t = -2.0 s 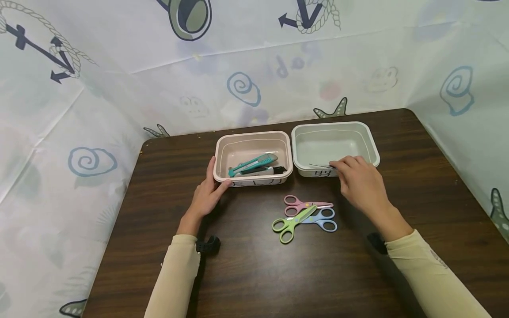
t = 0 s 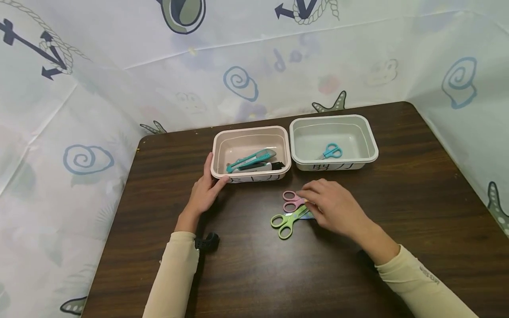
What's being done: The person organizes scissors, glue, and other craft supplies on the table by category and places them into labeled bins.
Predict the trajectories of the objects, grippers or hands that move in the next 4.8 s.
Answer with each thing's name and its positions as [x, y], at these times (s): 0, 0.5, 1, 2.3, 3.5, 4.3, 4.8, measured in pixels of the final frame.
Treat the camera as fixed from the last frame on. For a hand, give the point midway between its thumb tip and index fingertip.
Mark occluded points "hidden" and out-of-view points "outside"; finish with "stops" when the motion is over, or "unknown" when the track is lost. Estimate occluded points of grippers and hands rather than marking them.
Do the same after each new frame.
green scissors: [292, 218] [291, 219] [291, 219] [292, 223] [299, 202] [325, 161] [327, 158]
right hand: [295, 197] [287, 215] [290, 216] [294, 217] [302, 197] [327, 160] [330, 158]

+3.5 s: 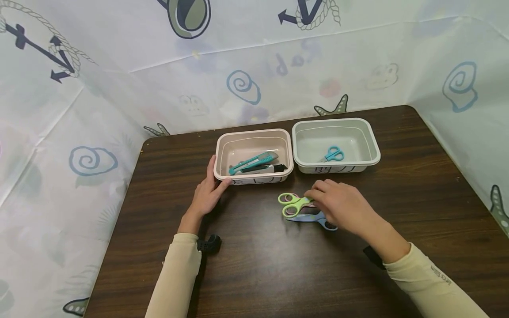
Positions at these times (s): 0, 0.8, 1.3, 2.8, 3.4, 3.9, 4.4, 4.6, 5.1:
green scissors: [301, 203] [327, 163] [329, 160] [330, 161] [336, 161] stops
right hand: [304, 199] [329, 162] [332, 160] [333, 162] [310, 197] [305, 219] stops

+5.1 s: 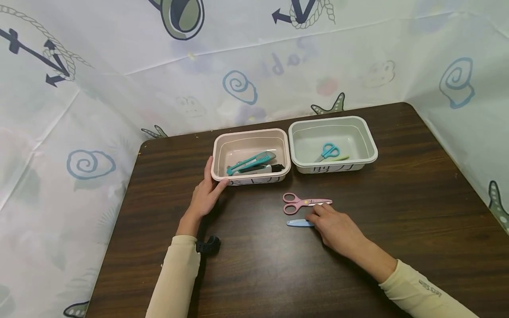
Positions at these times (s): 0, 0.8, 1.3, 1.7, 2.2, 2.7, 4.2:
light blue scissors: [312, 223] [313, 225] [317, 231] [317, 227] [318, 203] [325, 177] [331, 161]
right hand: [305, 221] [306, 223] [312, 229] [310, 224] [312, 201] [319, 175] [326, 161]

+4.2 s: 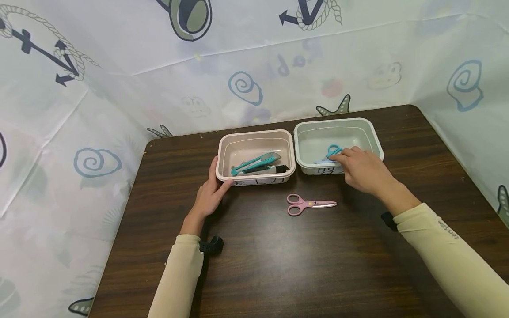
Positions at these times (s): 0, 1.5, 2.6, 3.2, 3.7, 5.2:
pink scissors: [310, 204] [310, 204] [309, 207] [310, 207] [312, 212] [326, 181]
right hand: [331, 162] [309, 201] [306, 206] [306, 206] [310, 211] [329, 179]

